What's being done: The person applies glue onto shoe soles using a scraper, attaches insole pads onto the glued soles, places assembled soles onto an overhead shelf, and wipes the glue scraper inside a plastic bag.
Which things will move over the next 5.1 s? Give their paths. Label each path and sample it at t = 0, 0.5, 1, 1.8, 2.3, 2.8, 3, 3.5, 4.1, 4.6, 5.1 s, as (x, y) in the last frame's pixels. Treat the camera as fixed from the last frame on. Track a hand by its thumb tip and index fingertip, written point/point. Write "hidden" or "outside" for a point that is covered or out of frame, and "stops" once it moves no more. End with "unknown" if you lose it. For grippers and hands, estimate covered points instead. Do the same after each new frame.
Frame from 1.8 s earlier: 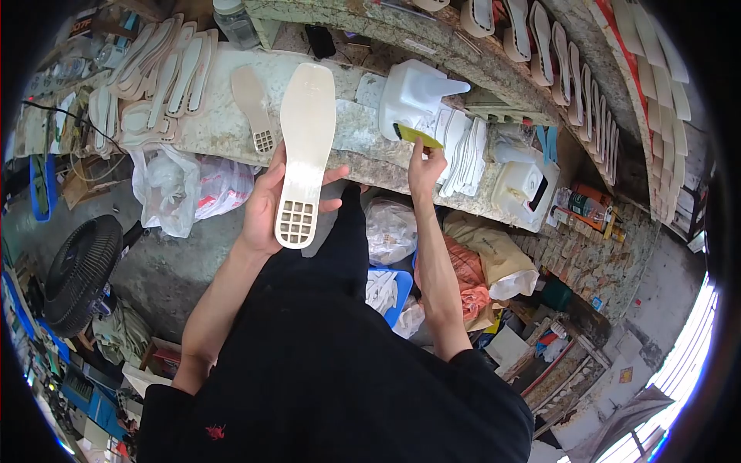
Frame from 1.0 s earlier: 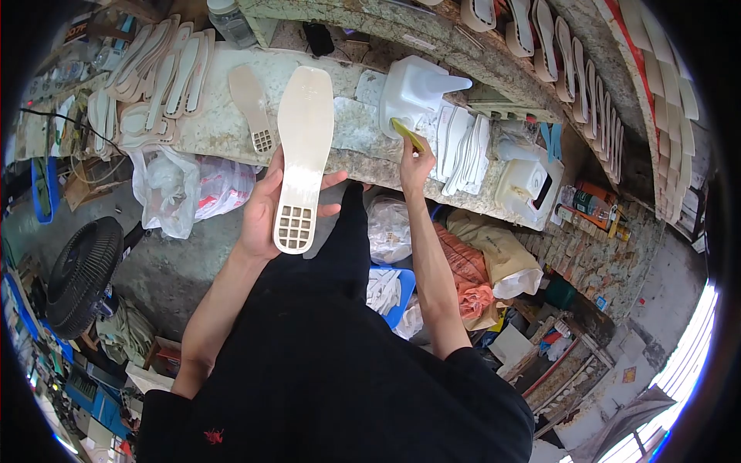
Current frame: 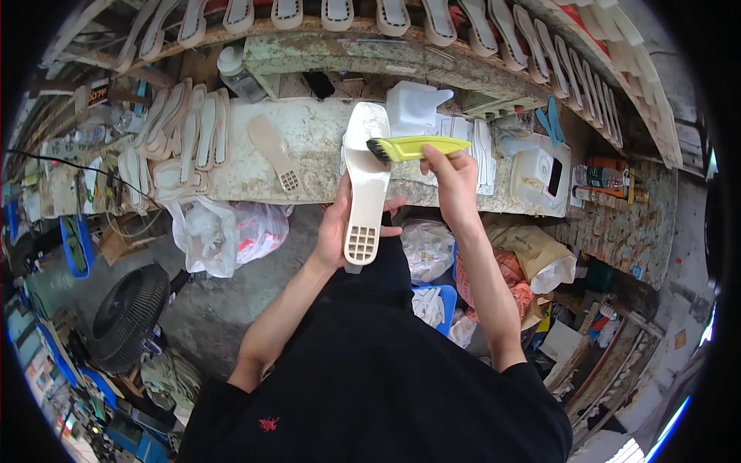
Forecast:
cream shoe sole with grid heel: (368, 182) (360, 194) (357, 193) (287, 156) (301, 167) (297, 169) (308, 170) (322, 190) (340, 208) (346, 207) (325, 185)
yellow-green glue scraper brush: (417, 147) (395, 187) (381, 210) (339, 307) (353, 290) (356, 299) (373, 249) (441, 167) (409, 119) (477, 80) (436, 175)
left hand: (339, 196)/(359, 161) (320, 228)/(350, 173) (281, 212)/(351, 176) (206, 192)/(269, 121) (224, 183)/(291, 127) (241, 170)/(288, 126) (253, 180)/(298, 136) (262, 212)/(309, 159) (275, 228)/(327, 179) (280, 225)/(340, 182) (262, 201)/(313, 150)
right hand: (428, 147)/(421, 151) (401, 185)/(395, 172) (380, 211)/(372, 198) (347, 300)/(324, 295) (359, 284)/(343, 269) (365, 296)/(347, 285) (375, 250)/(371, 243) (436, 172)/(439, 155) (413, 128)/(409, 110) (474, 89)/(469, 81) (438, 182)/(440, 172)

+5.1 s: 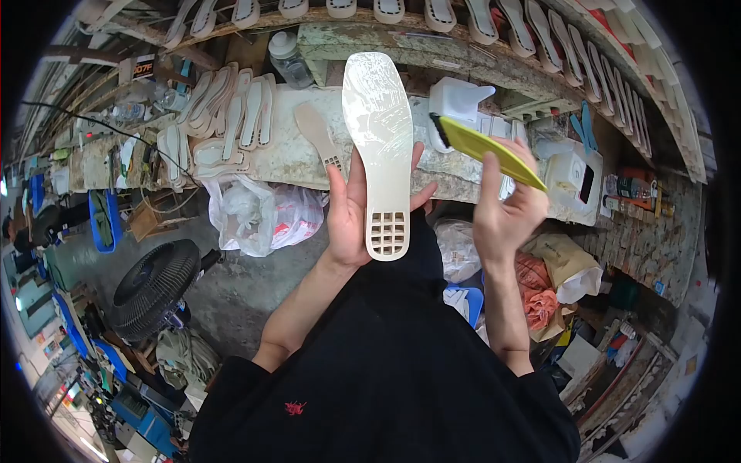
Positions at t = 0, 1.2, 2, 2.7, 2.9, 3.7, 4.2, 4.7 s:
cream shoe sole with grid heel: (383, 154) (368, 135) (393, 162) (409, 189) (413, 188) (421, 190) (405, 181) (412, 173)
yellow-green glue scraper brush: (486, 150) (414, 241) (461, 159) (484, 130) (505, 90) (507, 101) (478, 176) (476, 144)
left hand: (322, 163)/(374, 122) (315, 136)/(357, 101) (344, 166)/(387, 134) (354, 187)/(405, 162) (357, 183)/(412, 165) (342, 177)/(418, 160) (338, 179)/(401, 154) (372, 179)/(411, 152)
right hand: (487, 157)/(490, 147) (415, 235)/(406, 220) (467, 165)/(469, 155) (488, 137)/(486, 125) (506, 98)/(509, 90) (507, 105)/(510, 103) (487, 183)/(492, 171) (481, 144)/(482, 141)

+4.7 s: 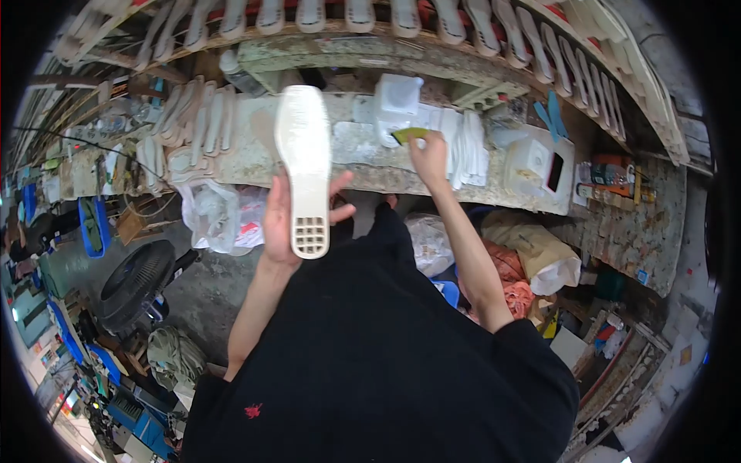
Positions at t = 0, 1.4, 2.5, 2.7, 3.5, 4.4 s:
cream shoe sole with grid heel: (307, 168) (360, 140) (306, 161) (310, 158) (311, 155) (286, 155)
yellow-green glue scraper brush: (411, 135) (396, 130) (396, 130) (396, 130) (396, 130) (408, 135)
white insole pad marked 520: hidden (480, 143) (314, 157) (318, 155) (317, 154) (286, 155)
left hand: (270, 176)/(307, 150) (307, 154)/(352, 132) (304, 213)/(315, 144) (309, 210)/(316, 140) (304, 201)/(313, 139) (288, 197)/(278, 151)
right hand: (412, 136)/(415, 133) (496, 126)/(499, 108) (321, 126)/(329, 77) (326, 127)/(333, 77) (325, 120)/(373, 69) (405, 135)/(408, 134)

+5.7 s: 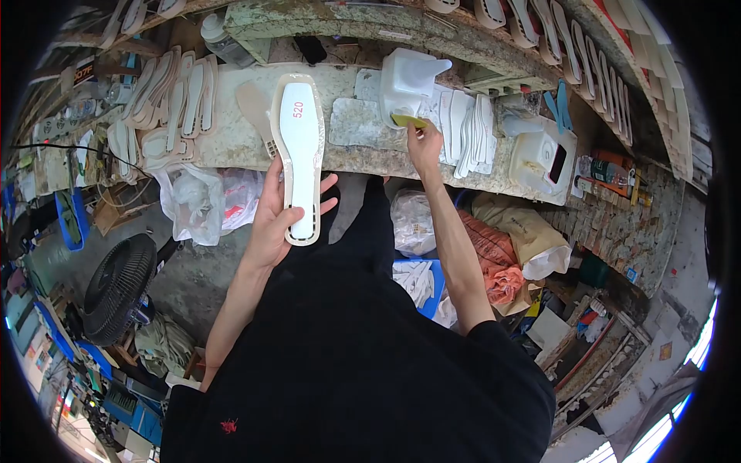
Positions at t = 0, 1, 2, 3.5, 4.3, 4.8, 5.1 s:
cream shoe sole with grid heel: (300, 157) (306, 164) (370, 160) (323, 164) (448, 155) (596, 193) (643, 193)
yellow-green glue scraper brush: (410, 122) (410, 122) (427, 130) (462, 108) hidden hidden hidden
white insole pad marked 520: (301, 157) (307, 164) (370, 160) (323, 164) (448, 155) (597, 192) (644, 192)
left hand: (306, 212)/(287, 147) (310, 220)/(292, 154) (352, 207)/(360, 142) (274, 188)/(308, 145) (405, 174)/(440, 123) (602, 233)/(594, 187) (517, 181)/(508, 188)
right hand: (413, 124)/(414, 121) (411, 125)/(411, 119) (438, 133)/(433, 137) (464, 113)/(463, 107) (418, 264)/(485, 222) (574, 244)/(591, 245) (631, 216)/(637, 223)

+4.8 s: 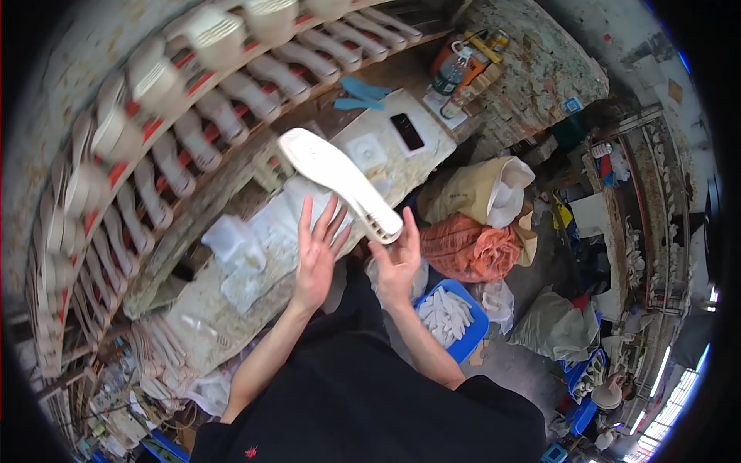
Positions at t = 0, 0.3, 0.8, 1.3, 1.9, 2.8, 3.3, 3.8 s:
cream shoe sole with grid heel: (339, 181) (452, 57) (416, 16) hidden hidden hidden hidden hidden
yellow-green glue scraper brush: hidden hidden (252, 254) (249, 258) (245, 263) (251, 269) stops
white insole pad marked 520: (339, 178) (452, 55) (416, 16) hidden hidden hidden hidden hidden
left hand: (315, 245)/(309, 198) (305, 247)/(310, 255) (284, 285)/(285, 298) (283, 351)/(287, 360) (242, 305)/(242, 303) (242, 275)/(240, 268) (241, 279)/(240, 273) (216, 309)/(213, 305)
right hand: (371, 243)/(408, 208) (469, 91)/(487, 82) (426, 27)/(441, 20) (412, 81)/(415, 76) (244, 264)/(248, 250) (256, 269)/(256, 267) stops

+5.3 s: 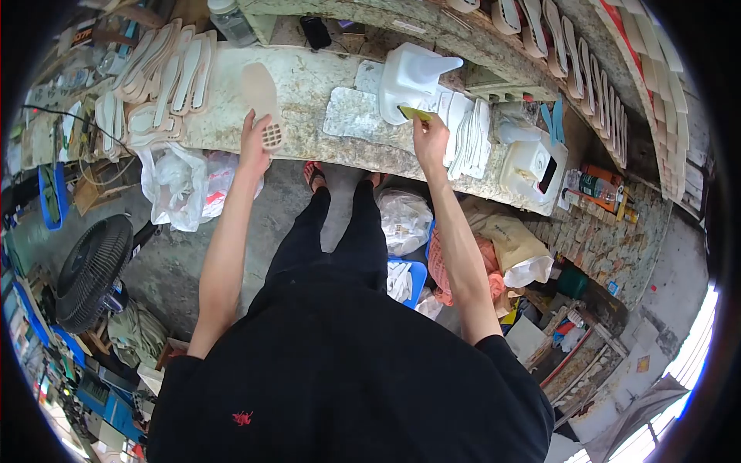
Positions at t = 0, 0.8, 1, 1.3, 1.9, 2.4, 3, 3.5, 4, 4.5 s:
cream shoe sole with grid heel: (262, 104) (260, 127) (256, 123) (261, 124) (242, 116) (263, 128) (278, 129) (284, 134) (294, 143) (304, 148)
left hand: (266, 114)/(265, 110) (251, 153)/(265, 143) (243, 158)/(264, 138) (252, 160)/(267, 115) (238, 186)/(234, 112) (249, 196)/(249, 116) (249, 181)/(263, 117) (257, 182)/(271, 119) (258, 179)/(285, 120) (262, 178)/(285, 125)

